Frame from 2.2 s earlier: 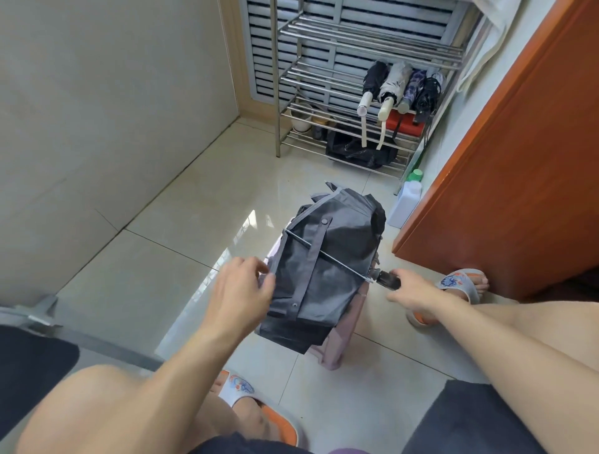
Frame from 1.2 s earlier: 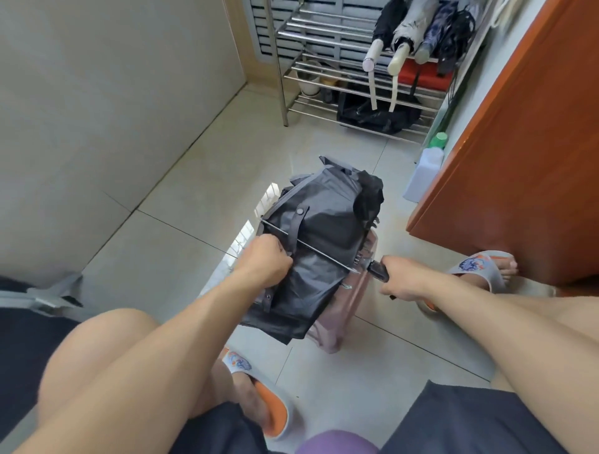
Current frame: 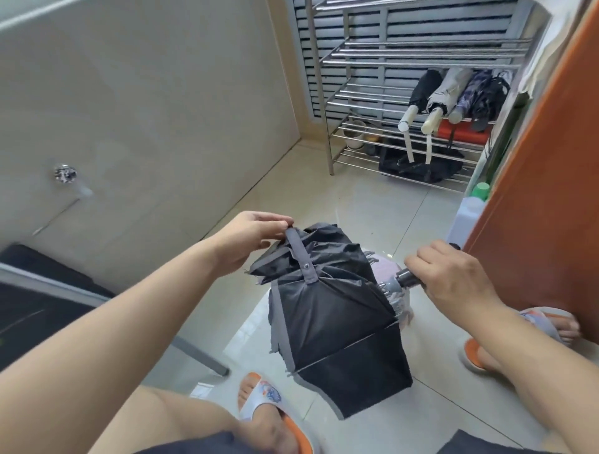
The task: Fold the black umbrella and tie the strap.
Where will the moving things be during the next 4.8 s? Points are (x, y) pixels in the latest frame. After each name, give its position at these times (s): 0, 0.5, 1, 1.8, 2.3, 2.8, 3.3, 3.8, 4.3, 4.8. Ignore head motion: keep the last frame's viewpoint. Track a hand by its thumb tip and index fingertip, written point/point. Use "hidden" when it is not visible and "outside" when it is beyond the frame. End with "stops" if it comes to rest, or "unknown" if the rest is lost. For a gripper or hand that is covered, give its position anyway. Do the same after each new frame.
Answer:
black folding umbrella with gray trim: (332, 309) (318, 204) (336, 276) (350, 277) (339, 265) (340, 287) (338, 286) (337, 292) stops
left hand: (287, 227)/(294, 225) (251, 129)/(252, 107) (289, 269)/(292, 259) (365, 209)/(371, 200) (317, 266)/(317, 271) (318, 272)/(326, 269) (302, 270)/(293, 278) (314, 318)/(312, 331) (304, 323)/(305, 335) (305, 327)/(304, 336)
right hand: (438, 274)/(423, 272) (446, 182)/(425, 165) (421, 310)/(406, 279) (351, 223)/(359, 233) (339, 208)/(335, 214) (367, 329)/(364, 331) (366, 293)/(364, 295) (369, 295)/(367, 301) (386, 306)/(365, 301) (392, 320)/(372, 307)

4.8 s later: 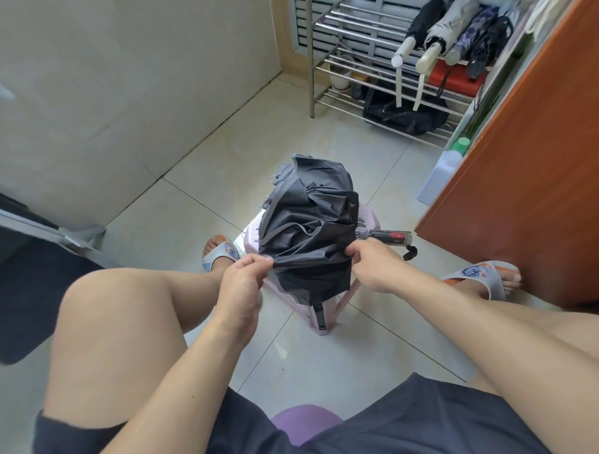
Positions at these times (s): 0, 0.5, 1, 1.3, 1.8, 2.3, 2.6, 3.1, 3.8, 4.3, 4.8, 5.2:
left hand: (272, 262)/(270, 268) (264, 264)/(278, 257) (266, 267)/(273, 257) (261, 267)/(266, 256) (264, 262)/(271, 252) (262, 260)/(268, 249) (262, 260)/(268, 250) (258, 262)/(266, 254) (254, 293)/(268, 298) (292, 266)/(296, 263) (269, 243)/(275, 239) (262, 244)/(262, 226)
right hand: (361, 261)/(343, 248) (348, 261)/(340, 259) (344, 272)/(328, 259) (348, 263)/(340, 262) (346, 276)/(331, 237) (348, 271)/(343, 258) (337, 270)/(330, 250) (345, 266)/(340, 259) (346, 248)/(353, 245) (341, 251)/(347, 246) (343, 250)/(345, 240) (342, 247)/(339, 232)

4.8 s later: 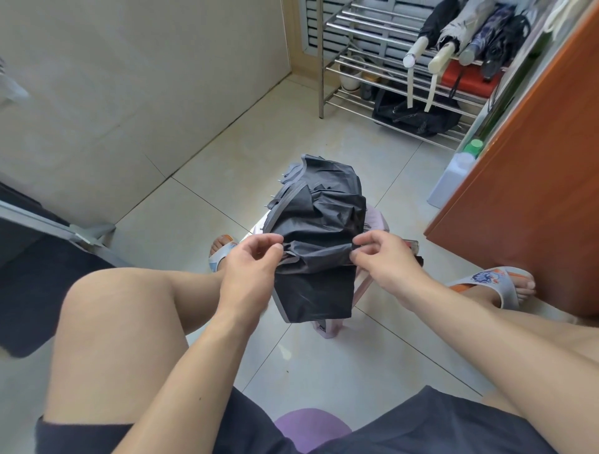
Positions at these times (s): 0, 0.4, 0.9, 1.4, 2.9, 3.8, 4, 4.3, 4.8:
left hand: (276, 244)/(282, 240) (268, 245)/(269, 227) (254, 242)/(264, 225) (262, 243)/(265, 222) (282, 348)/(287, 345) (284, 220)/(285, 214) (279, 222)/(281, 215) (279, 218)/(282, 210) (263, 216)/(267, 208)
right hand: (351, 252)/(353, 242) (350, 249)/(347, 234) (356, 242)/(357, 234) (361, 238)/(356, 254) (365, 311)/(367, 317) (354, 233)/(356, 234) (346, 248)/(353, 236) (352, 245)/(354, 228) (348, 244)/(348, 209)

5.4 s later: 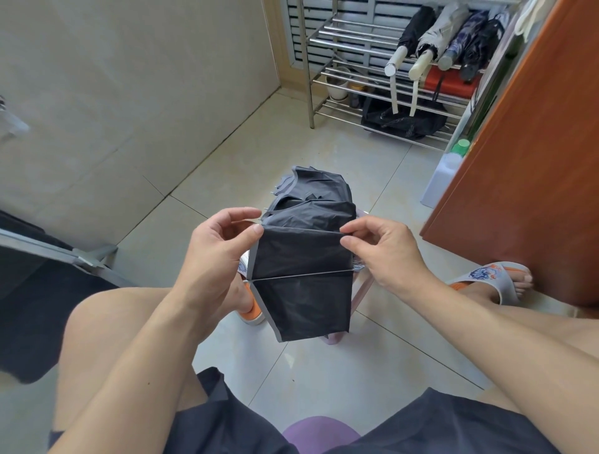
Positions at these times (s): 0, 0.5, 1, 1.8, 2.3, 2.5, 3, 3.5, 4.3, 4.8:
left hand: (259, 229)/(260, 217) (258, 238)/(264, 230) (250, 273)/(259, 276) (282, 231)/(284, 224) (298, 250)/(302, 257) (281, 253)/(278, 240) (298, 266)/(309, 240) (279, 235)/(275, 207) (246, 229)/(254, 212) (255, 237)/(261, 217)
right hand: (341, 239)/(340, 233) (339, 259)/(334, 229) (346, 261)/(344, 263) (348, 221)/(347, 211) (337, 221)/(344, 221) (344, 228)/(347, 225) (349, 226)/(349, 221) (350, 228)/(350, 210) (345, 239)/(337, 213) (340, 223)/(336, 239)

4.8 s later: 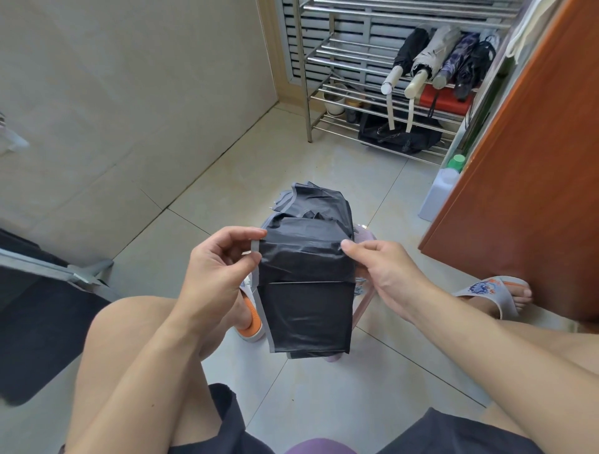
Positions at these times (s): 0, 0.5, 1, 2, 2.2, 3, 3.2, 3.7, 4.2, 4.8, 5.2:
left hand: (255, 258)/(262, 238) (251, 257)/(257, 237) (254, 241)/(255, 227) (249, 260)/(263, 243) (256, 290)/(269, 286) (251, 231)/(262, 229) (267, 223)/(272, 218) (276, 267)/(279, 234) (300, 234)/(291, 203) (244, 213)/(234, 189) (241, 221)/(237, 199)
right hand: (340, 242)/(336, 258) (348, 229)/(342, 242) (348, 239)/(352, 216) (349, 264)/(338, 243) (357, 281)/(341, 261) (351, 236)/(348, 226) (345, 233)/(345, 230) (335, 227)/(342, 214) (337, 250)/(344, 240) (340, 244)/(346, 229) (337, 236)/(332, 230)

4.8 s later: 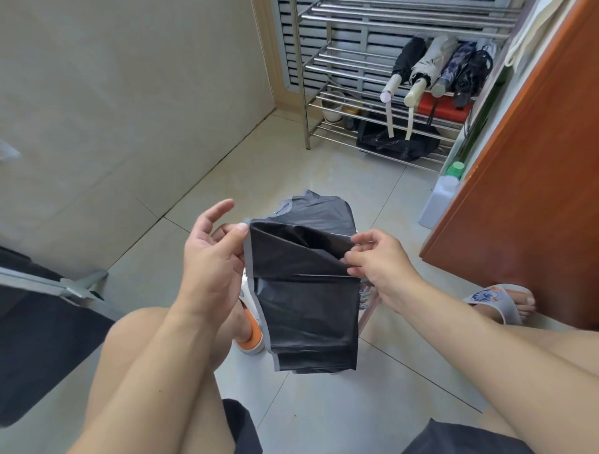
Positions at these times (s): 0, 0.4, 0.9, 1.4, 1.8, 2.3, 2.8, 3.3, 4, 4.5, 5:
left hand: (248, 227)/(237, 203) (244, 237)/(240, 214) (259, 240)/(257, 220) (262, 239)/(260, 220) (253, 229)/(252, 214) (247, 228)/(245, 212) (246, 221)/(244, 209) (259, 220)/(256, 211) (255, 212)/(259, 212) (264, 181)/(268, 176) (333, 226)/(342, 209)
right hand: (345, 257)/(350, 241) (342, 248)/(337, 243) (326, 243)/(333, 247) (323, 259)/(334, 249) (361, 226)/(360, 223) (324, 262)/(340, 247) (325, 254)/(336, 240) (343, 228)/(337, 243) (351, 210)/(354, 203) (346, 218)/(347, 215) (342, 223)/(340, 221)

